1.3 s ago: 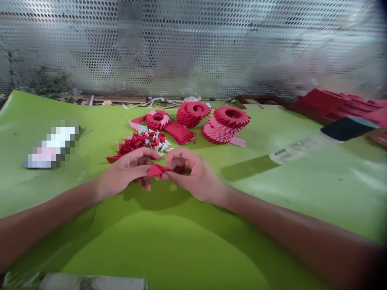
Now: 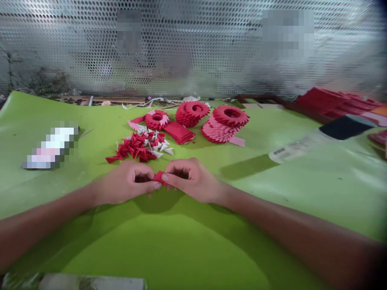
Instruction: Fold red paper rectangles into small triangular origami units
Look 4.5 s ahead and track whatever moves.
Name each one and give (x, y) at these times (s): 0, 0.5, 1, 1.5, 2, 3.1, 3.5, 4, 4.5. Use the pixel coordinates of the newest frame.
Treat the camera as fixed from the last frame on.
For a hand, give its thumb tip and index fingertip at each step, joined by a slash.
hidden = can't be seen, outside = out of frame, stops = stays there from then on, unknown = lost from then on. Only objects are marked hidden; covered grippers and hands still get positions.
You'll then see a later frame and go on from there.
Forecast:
left hand: (162, 186)/(150, 193) (161, 193)/(147, 200) (153, 184)/(157, 175) (155, 173)/(156, 173) (160, 180)/(161, 167) (155, 177)/(146, 187) (155, 176)/(145, 187) (155, 177)/(143, 188) (159, 179)/(163, 174)
right hand: (156, 181)/(167, 186) (157, 186)/(165, 191) (159, 177)/(165, 185) (161, 181)/(164, 186) (162, 181)/(166, 187) (161, 172)/(165, 188) (162, 172)/(164, 187) (159, 174)/(162, 186) (163, 164)/(166, 176)

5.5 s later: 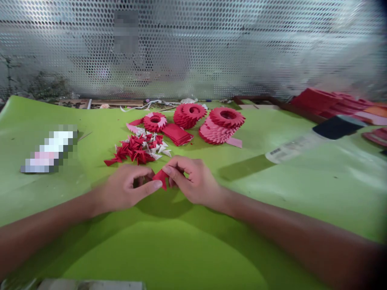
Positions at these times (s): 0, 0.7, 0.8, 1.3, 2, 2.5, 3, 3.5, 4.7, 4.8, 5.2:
red folded paper unit: (160, 178) (155, 171) (155, 172) (155, 172) (159, 176) (161, 175) (162, 173) (161, 172) (159, 170) (158, 170) (155, 170)
left hand: (161, 181)/(148, 191) (156, 171)/(153, 178) (156, 171)/(152, 179) (158, 173)/(146, 184) (161, 183)/(150, 189) (157, 180)/(157, 181) (159, 176)/(156, 177) (158, 175)/(156, 178) (155, 172)/(150, 184) (156, 174)/(150, 184) (155, 171)/(150, 184)
right hand: (163, 167)/(166, 180) (159, 175)/(162, 183) (159, 175)/(163, 184) (158, 178)/(163, 185) (157, 180)/(163, 187) (157, 176)/(164, 184) (158, 182)/(164, 186) (158, 178)/(164, 184) (158, 176)/(164, 185) (158, 176)/(164, 186) (162, 179)/(157, 172)

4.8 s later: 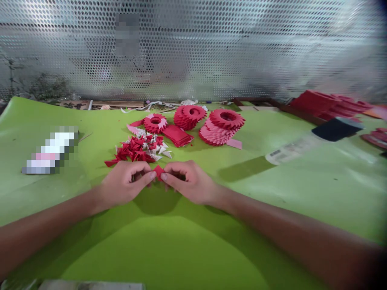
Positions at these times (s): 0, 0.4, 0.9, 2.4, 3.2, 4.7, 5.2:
red folded paper unit: (158, 172) (155, 171) (155, 172) (152, 171) (157, 171) (157, 179) (161, 174)
right hand: (159, 177)/(165, 187) (163, 181)/(157, 174) (162, 177)/(158, 179) (156, 175)/(158, 170) (161, 173)/(169, 184) (156, 182)/(162, 190) (161, 177)/(169, 187)

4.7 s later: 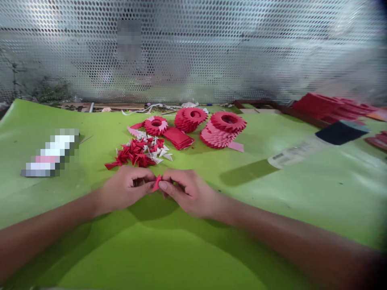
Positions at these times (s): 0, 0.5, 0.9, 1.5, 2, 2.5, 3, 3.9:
red folded paper unit: (157, 183) (161, 177) (160, 181) (160, 186) (160, 178) (139, 157) hidden hidden
left hand: (159, 183)/(150, 194) (159, 183)/(151, 195) (159, 187)/(155, 193) (159, 189)/(151, 195) (157, 182)/(147, 194) (142, 159)/(132, 168) (144, 160)/(137, 168) (143, 163)/(141, 168)
right hand: (156, 186)/(163, 194) (161, 180)/(169, 191) (160, 185)/(170, 195) (160, 182)/(169, 192) (160, 178)/(165, 187) (179, 145)/(178, 136) (183, 141)/(180, 142) (182, 138)/(191, 149)

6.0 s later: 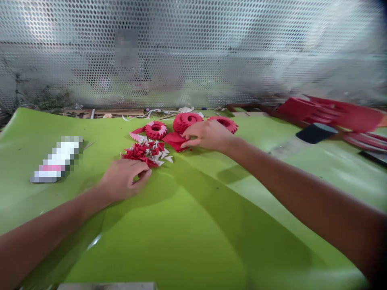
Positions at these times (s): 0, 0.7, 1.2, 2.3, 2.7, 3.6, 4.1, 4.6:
red paper rectangle: hidden (199, 142) (201, 196) stops
red paper rectangle: hidden (163, 146) (163, 147) (178, 121) (176, 139) stops
left hand: (147, 171)/(145, 178) (148, 171)/(146, 178) (149, 174)/(146, 180) (165, 207)/(168, 200) (164, 204)/(167, 201) (163, 202)/(167, 200) stops

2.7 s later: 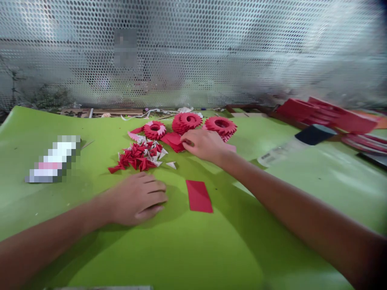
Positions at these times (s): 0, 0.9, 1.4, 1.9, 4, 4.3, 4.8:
red paper rectangle: (199, 196) (199, 196) (199, 196) (199, 196) (183, 186) (182, 184) (178, 183)
left hand: (162, 205)/(165, 202) (161, 203)/(165, 201) (159, 202)/(165, 200) (159, 202)/(165, 200) (166, 213)/(181, 196) (163, 211)/(180, 195) (160, 207)/(175, 194)

